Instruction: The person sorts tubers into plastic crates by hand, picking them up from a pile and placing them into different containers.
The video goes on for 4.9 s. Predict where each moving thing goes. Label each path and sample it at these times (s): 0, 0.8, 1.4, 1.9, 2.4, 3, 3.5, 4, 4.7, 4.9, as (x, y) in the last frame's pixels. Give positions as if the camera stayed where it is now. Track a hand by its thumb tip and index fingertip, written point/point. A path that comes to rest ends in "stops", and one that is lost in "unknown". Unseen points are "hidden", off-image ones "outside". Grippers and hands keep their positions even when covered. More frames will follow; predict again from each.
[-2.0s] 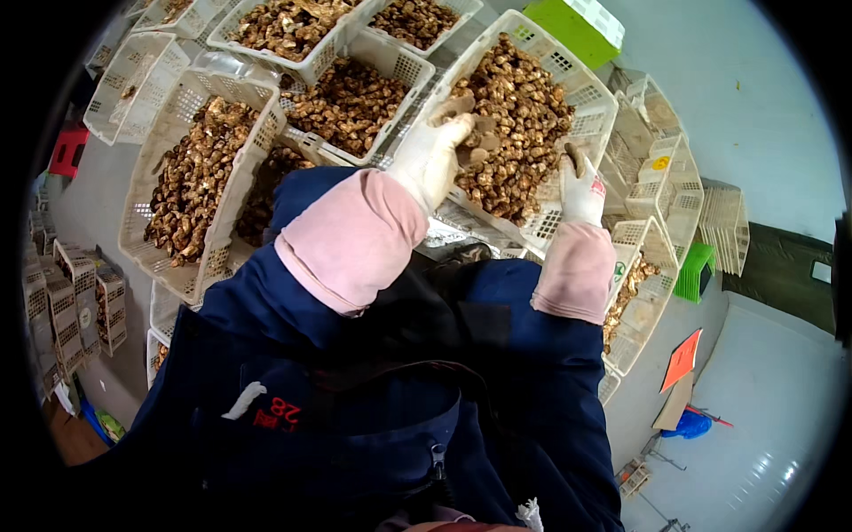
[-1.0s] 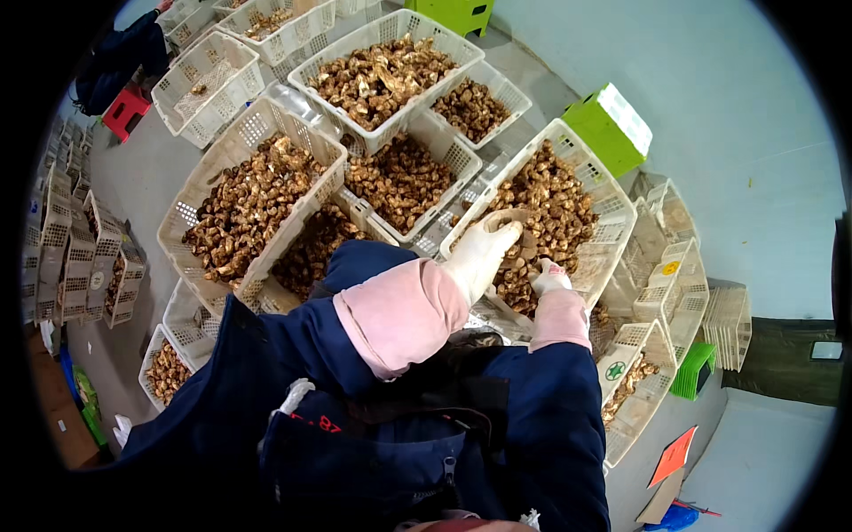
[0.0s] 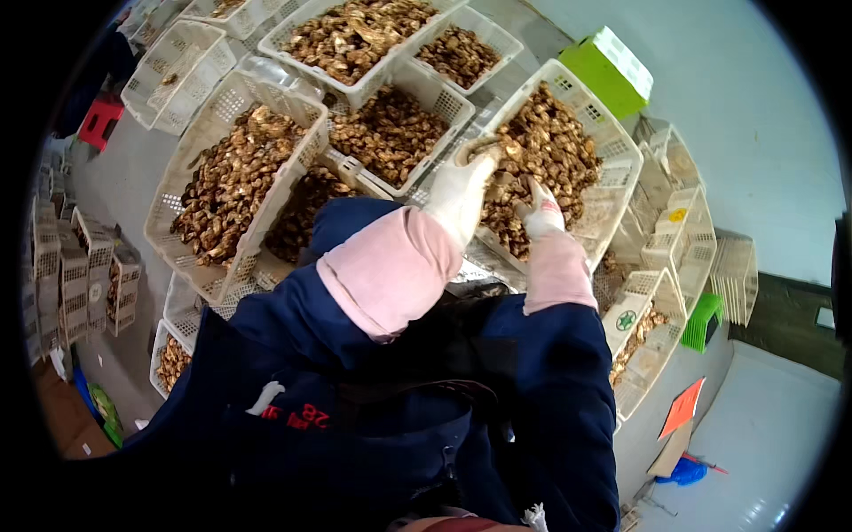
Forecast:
handful of brown tubers: (505, 152) (539, 173) (534, 184) (251, 123) hidden hidden hidden hidden hidden hidden
left hand: (497, 153)/(498, 144) (530, 179)/(529, 166) (532, 182)/(535, 170) (243, 121)/(246, 115) (208, 201)/(206, 194) (280, 157)/(276, 141) (247, 215)/(251, 200) (169, 206)/(171, 183) (150, 118)/(184, 60) (481, 135)/(495, 123)
right hand: (520, 204)/(535, 177) (550, 189)/(568, 160) (544, 183)/(559, 154) (555, 177)/(582, 149) (541, 188)/(565, 160) (527, 188)/(550, 152) (530, 192)/(546, 159) (523, 192)/(537, 166) (511, 208)/(523, 188) (520, 229)/(529, 212)

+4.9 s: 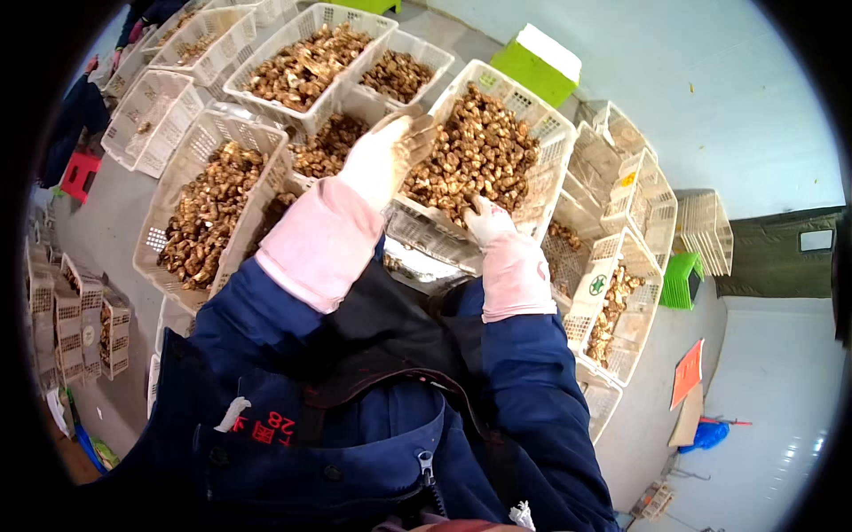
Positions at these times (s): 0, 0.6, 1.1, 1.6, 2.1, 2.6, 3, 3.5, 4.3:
small round brown tubers: hidden hidden (476, 166) (454, 157) (440, 156) (427, 153) (425, 158) (421, 151) (416, 147)
left hand: (404, 120)/(417, 112) (436, 133)/(442, 134) (467, 156)/(468, 155) (456, 155)/(458, 151) (448, 125)/(457, 129) (417, 109)/(433, 122) (421, 123)/(439, 130) (415, 116)/(433, 121) (408, 111)/(427, 117)
right hand: (468, 209)/(476, 195) (498, 193)/(513, 180) (478, 175)/(488, 158) (483, 162)/(493, 139) (548, 180)/(556, 167) (486, 206)/(499, 198) (507, 173)/(521, 182) (505, 173)/(522, 169) (490, 200)/(498, 188)

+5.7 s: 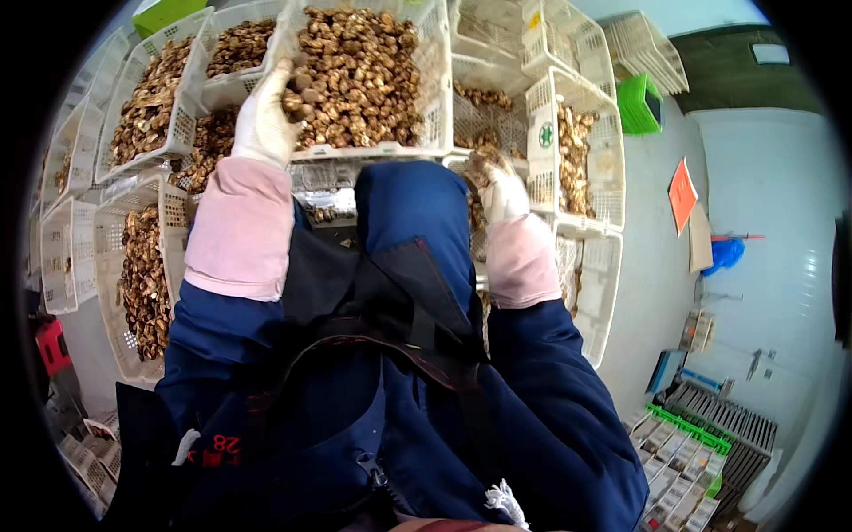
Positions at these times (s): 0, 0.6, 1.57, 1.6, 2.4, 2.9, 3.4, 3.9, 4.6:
small round brown tubers: (292, 102) (204, 108) (253, 118) (258, 116) (320, 117) (383, 107) hidden hidden hidden
large pale tuber: hidden hidden (478, 193) (478, 193) (493, 167) (410, 96) (361, 81) (305, 87) (141, 128)
left hand: (288, 63)/(306, 59) (178, 86)/(187, 69) (251, 78)/(266, 68) (259, 75)/(274, 66) (334, 74)/(336, 72) (416, 108)/(415, 86) (371, 99)/(371, 53) (307, 99)/(304, 63) (126, 138)/(139, 136)
right hand: (485, 164)/(498, 146) (493, 192)/(505, 183) (471, 197)/(476, 195) (470, 194)/(475, 193) (495, 185)/(495, 174) (443, 125)/(435, 114) (399, 92)/(388, 63) (397, 88)/(390, 54) (394, 89)/(386, 65)

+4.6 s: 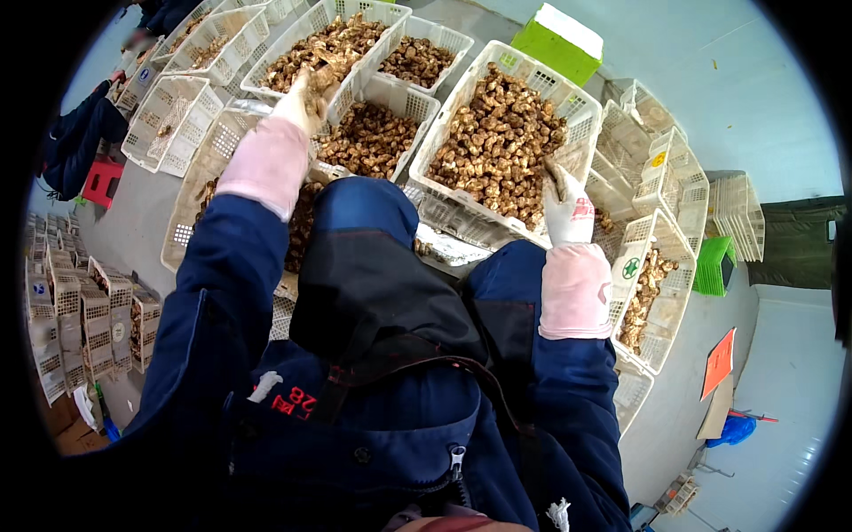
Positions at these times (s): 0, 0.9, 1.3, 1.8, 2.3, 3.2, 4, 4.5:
white plastic crate of tubers: (506, 140) (506, 140) (506, 140) (506, 140) (506, 140) (512, 138) (549, 112) (550, 117)
small round brown tubers: hidden (466, 173) (474, 179) (482, 198) (430, 180) hidden hidden hidden
knobby mottled tuber: hidden hidden (550, 299) (577, 309) (557, 319) hidden hidden hidden
left hand: (307, 73)/(318, 80) (488, 142)/(481, 146) (492, 147)/(484, 159) (516, 169)/(514, 173) (445, 147)/(462, 145) (445, 124)/(433, 119) (471, 99)/(463, 101) (465, 102)/(458, 103)
right hand: (549, 181)/(550, 158) (551, 309)/(565, 307) (545, 298)/(555, 304) (583, 315)/(578, 308) (552, 312)/(562, 310) (565, 187)/(585, 187) (616, 171)/(628, 167) (614, 166)/(627, 162)

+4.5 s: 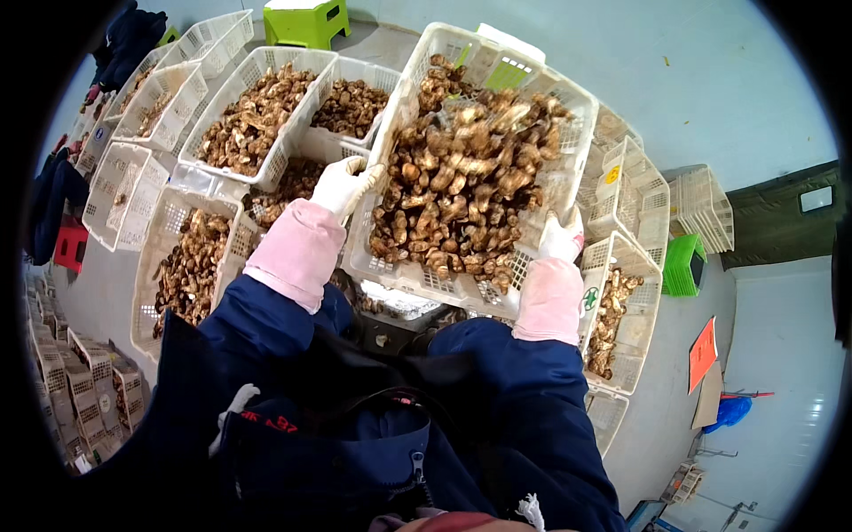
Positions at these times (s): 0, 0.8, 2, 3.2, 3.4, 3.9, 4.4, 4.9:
white plastic crate of tubers: (473, 170) (462, 178) (444, 196) stops
long pale tuber: hidden hidden hidden (470, 213) (421, 197) (437, 198) (432, 202) (412, 203)
left hand: (381, 168)/(376, 168) (380, 169)/(376, 173) (383, 177)/(374, 169) (449, 234)/(442, 212) (441, 211)/(437, 201) (433, 203)/(423, 189) (434, 202)/(434, 193) (410, 209)/(415, 197)
right hand: (552, 205)/(568, 197) (541, 210)/(554, 201) (473, 204)/(496, 191) (461, 219)/(491, 186) (437, 229)/(447, 184) (453, 221)/(457, 193) (447, 223)/(452, 196) (433, 222)/(438, 197)

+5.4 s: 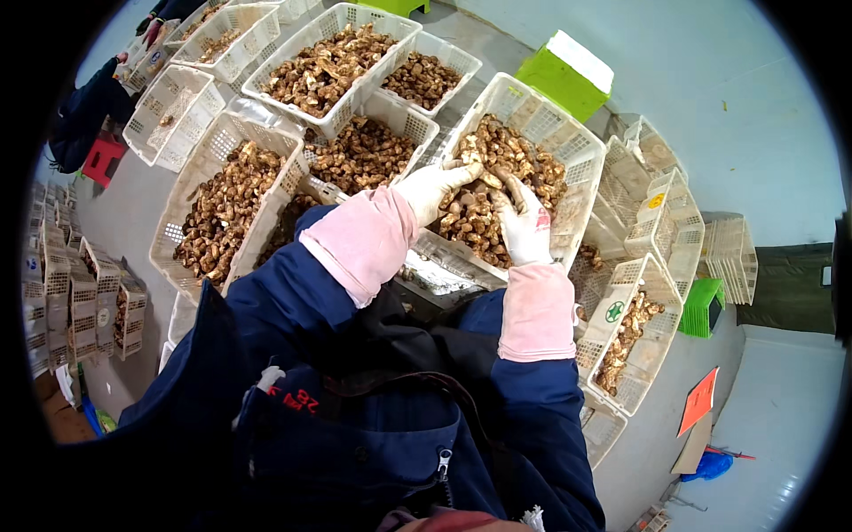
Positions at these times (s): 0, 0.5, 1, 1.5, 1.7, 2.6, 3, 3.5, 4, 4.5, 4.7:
long pale tuber: (485, 174) (422, 85) hidden hidden hidden hidden hidden hidden hidden hidden hidden
bunch of small brown tubers: hidden hidden hidden (534, 160) (512, 156) (480, 147) (478, 147) (469, 149) (479, 166) (505, 184) (496, 170)
left hand: (477, 168)/(484, 169) (418, 77)/(428, 78) (457, 124)/(470, 123) (477, 128)/(489, 132) (504, 149)/(510, 162) (488, 122)/(492, 126) (478, 124)/(486, 123) (473, 123)/(481, 123) (487, 136)/(493, 147) (512, 153)/(519, 168) (500, 136)/(512, 154)
right hand: (497, 194)/(502, 170) (541, 192)/(548, 175) (535, 192)/(533, 171) (546, 158)/(545, 151) (533, 160)/(529, 144) (480, 181)/(490, 176) (471, 191)/(485, 173) (517, 164)/(521, 153) (496, 169)/(508, 146) (476, 171)/(484, 162) (478, 171)/(490, 161)

